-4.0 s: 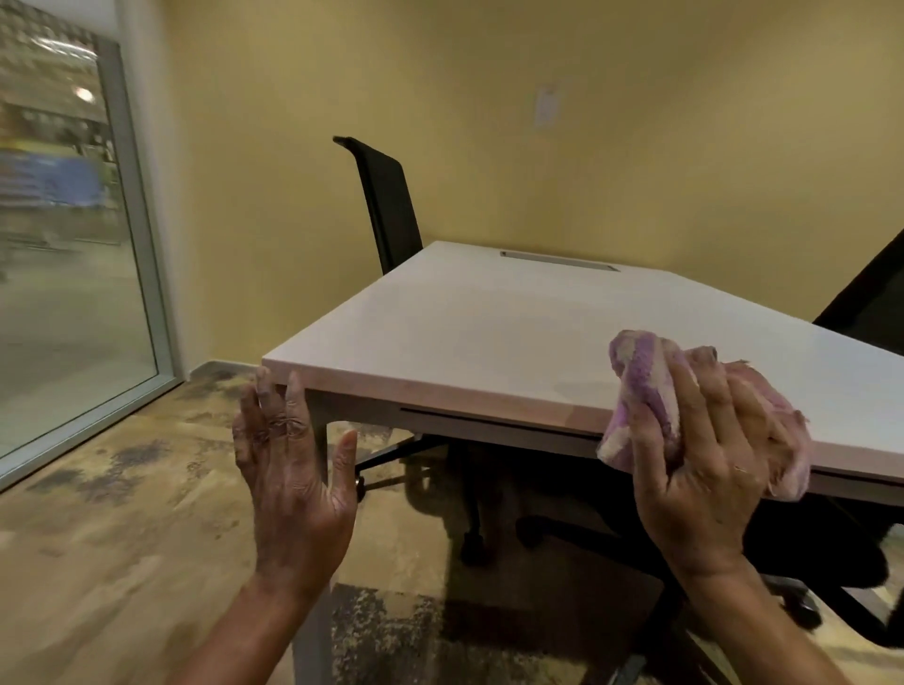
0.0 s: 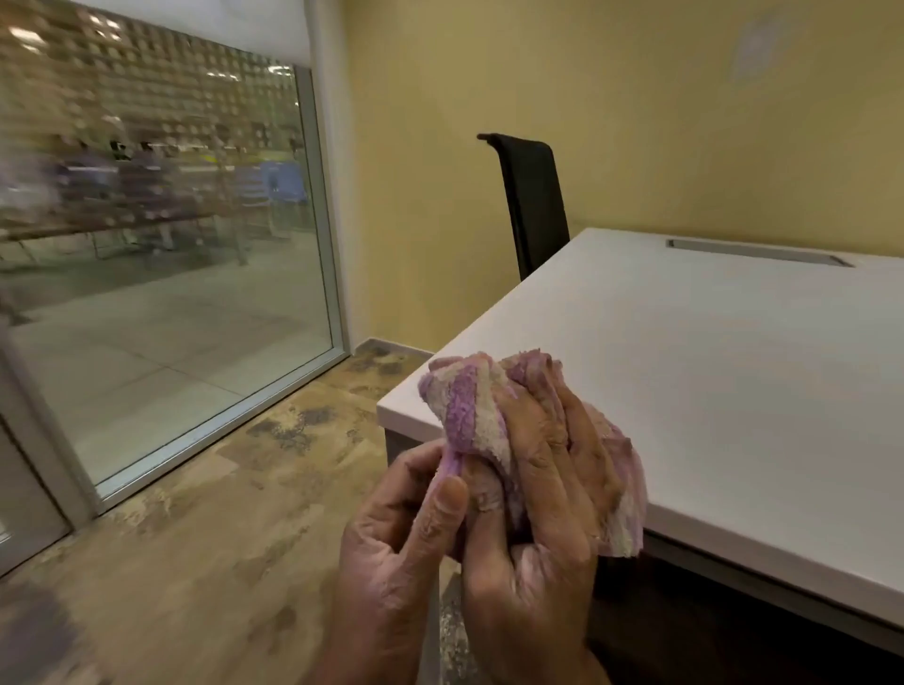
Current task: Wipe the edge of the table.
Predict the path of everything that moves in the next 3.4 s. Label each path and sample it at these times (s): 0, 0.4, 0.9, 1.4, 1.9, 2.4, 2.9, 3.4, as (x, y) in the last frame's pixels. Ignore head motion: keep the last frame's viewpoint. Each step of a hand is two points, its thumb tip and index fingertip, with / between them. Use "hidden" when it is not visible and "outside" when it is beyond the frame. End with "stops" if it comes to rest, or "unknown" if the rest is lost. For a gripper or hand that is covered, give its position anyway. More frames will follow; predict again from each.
purple and cream chevron rag: hidden (414, 188) outside hidden outside outside (200, 2) (306, 44)

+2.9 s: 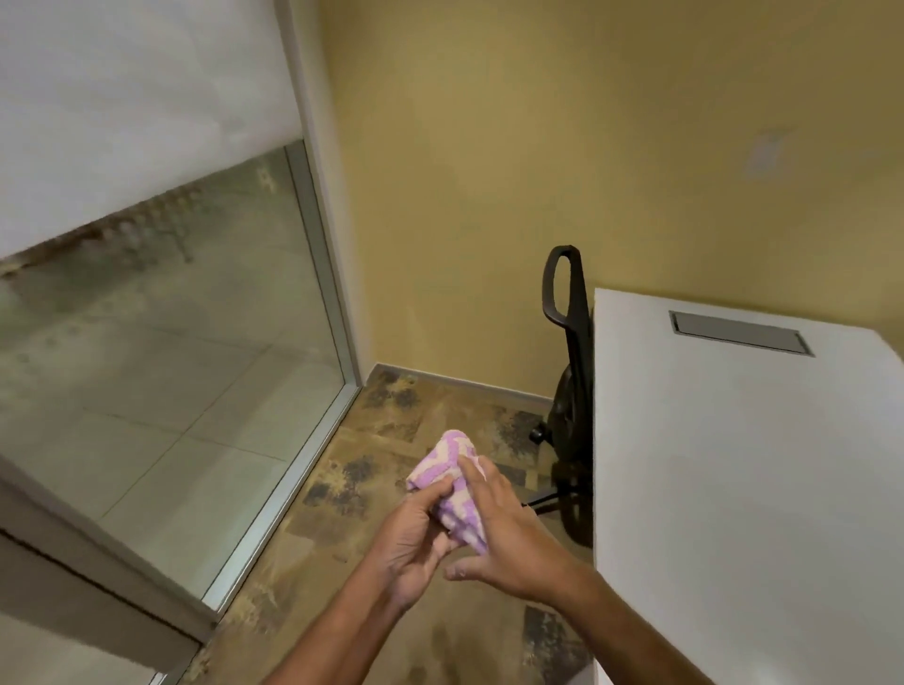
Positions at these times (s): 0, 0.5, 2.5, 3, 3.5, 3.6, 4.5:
purple and cream chevron rag: (452, 484) (497, 435) (593, 461) (579, 480) (571, 504) (570, 515) (588, 524)
left hand: (460, 481)/(469, 473) (504, 428)/(518, 434) (588, 423)/(610, 422) (578, 434)/(607, 432) (586, 460)/(615, 458) (589, 465)/(618, 463) (598, 476)/(621, 469)
right hand: (442, 566)/(461, 449) (508, 485)/(515, 412) (596, 461)/(619, 462) (591, 486)/(604, 476) (569, 495)/(589, 522) (571, 503)/(586, 537) (574, 525)/(592, 520)

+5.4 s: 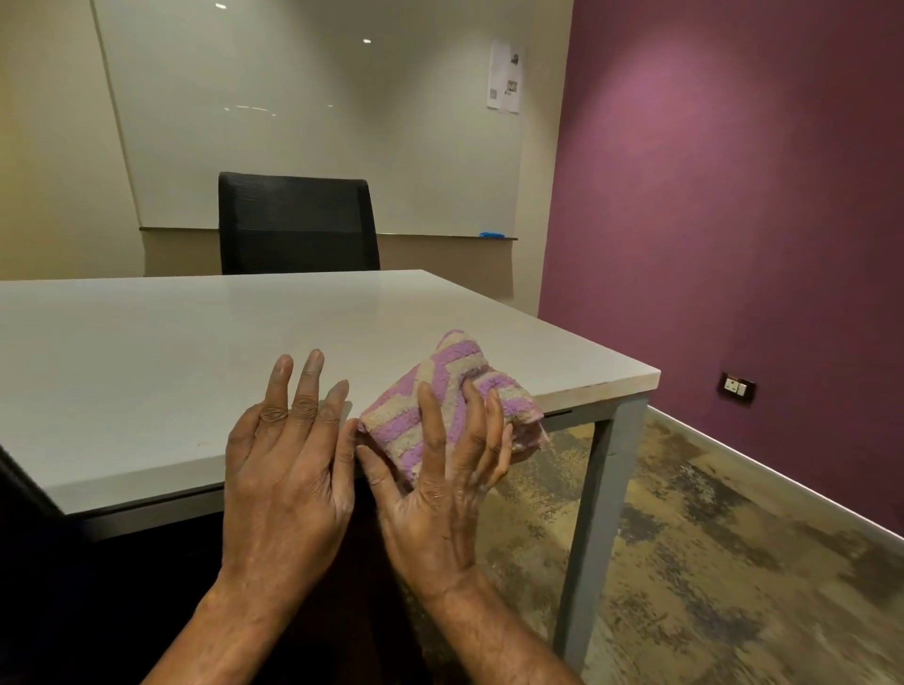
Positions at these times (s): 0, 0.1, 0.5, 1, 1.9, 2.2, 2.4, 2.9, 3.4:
purple and cream chevron rag: (449, 410) (446, 410) (450, 413) (459, 409) (607, 376) (629, 364) (637, 366) (642, 375) (637, 384)
left hand: (342, 427)/(329, 384) (343, 429)/(329, 384) (343, 424)/(332, 384) (350, 422)/(334, 381) (372, 429)/(343, 369) (370, 430)/(342, 370) (368, 433)/(340, 371) (362, 435)/(338, 371) (360, 435)/(338, 378)
right hand: (363, 438)/(423, 377) (372, 440)/(411, 382) (369, 432)/(405, 375) (383, 433)/(416, 377) (560, 385)/(585, 349) (591, 373)/(615, 347) (603, 365)/(627, 345) (602, 345)/(659, 343) (587, 362)/(636, 351)

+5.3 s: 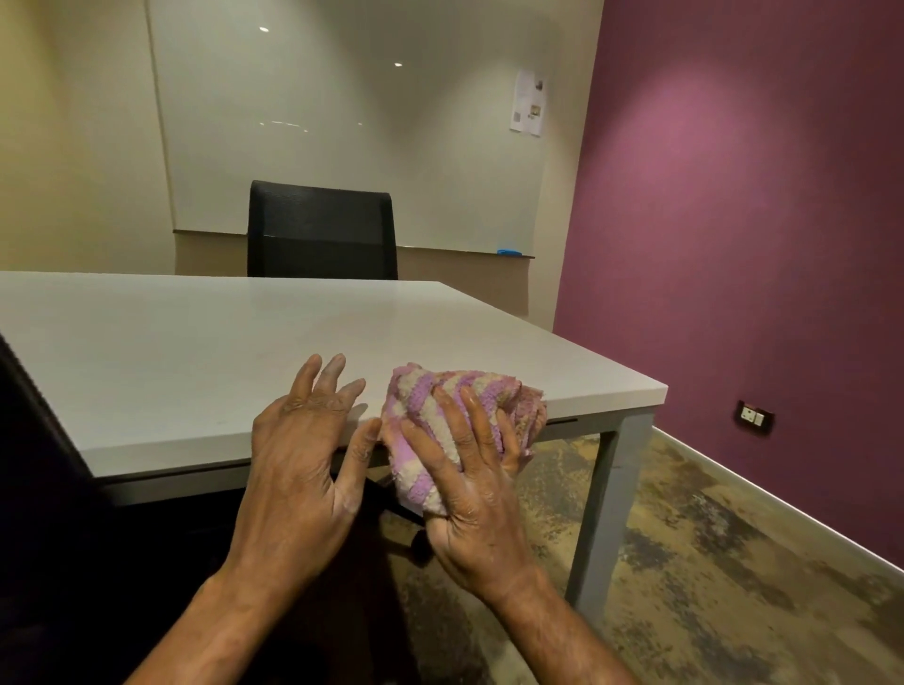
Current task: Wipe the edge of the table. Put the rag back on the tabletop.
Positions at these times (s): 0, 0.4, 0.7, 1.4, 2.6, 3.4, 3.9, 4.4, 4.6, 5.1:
purple and cream chevron rag: (455, 424) (526, 394) (539, 340) (514, 201) (622, 13) (521, 101) (588, 152) (635, 159) (623, 164) (547, 178)
left hand: (373, 425)/(362, 385) (450, 391)/(454, 379) (499, 313)/(524, 313) (501, 177)/(496, 209) outside (504, 51)/(466, 78) (556, 114)/(557, 157) (627, 124)/(609, 157) (618, 125)/(596, 159) (542, 151)/(519, 179)
right hand: (332, 543)/(296, 471) (502, 443)/(502, 366) (499, 384)/(511, 313) (493, 216)/(509, 181) (651, 39)/(638, 36) (549, 107)/(540, 127) (610, 146)/(593, 157) (641, 166)/(632, 162) (628, 166)/(614, 173) (558, 170)/(539, 193)

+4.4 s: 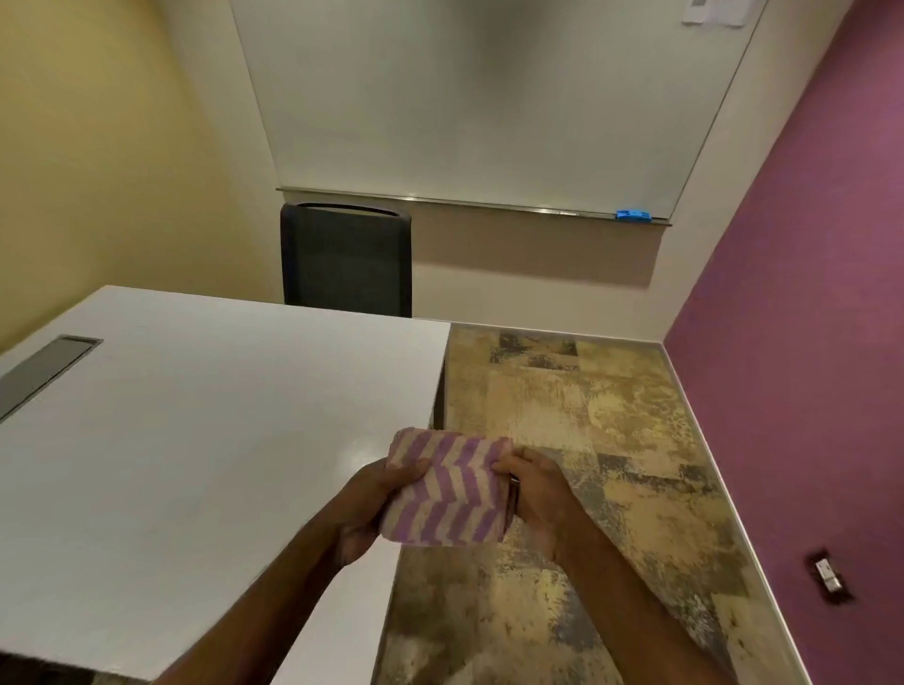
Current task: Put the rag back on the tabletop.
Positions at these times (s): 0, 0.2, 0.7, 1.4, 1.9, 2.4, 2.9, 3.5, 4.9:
purple and cream chevron rag: (448, 487) (446, 475) (410, 412) (353, 360) (341, 345) (257, 357) (177, 357) (121, 359) (87, 385)
left hand: (429, 463)/(432, 462) (426, 450)/(427, 448) (397, 393)/(392, 393) (352, 359)/(330, 360) (343, 346)/(316, 352) (254, 358)/(227, 369) (185, 366)/(146, 375) (126, 373)/(87, 380) (86, 395)/(54, 406)
right hand: (491, 467)/(482, 457) (488, 449)/(483, 438) (423, 407)/(431, 394) (365, 347)/(367, 339) (351, 330)/(343, 327) (279, 344)/(267, 335) (203, 342)/(185, 333) (154, 345)/(128, 339) (106, 369)/(103, 365)

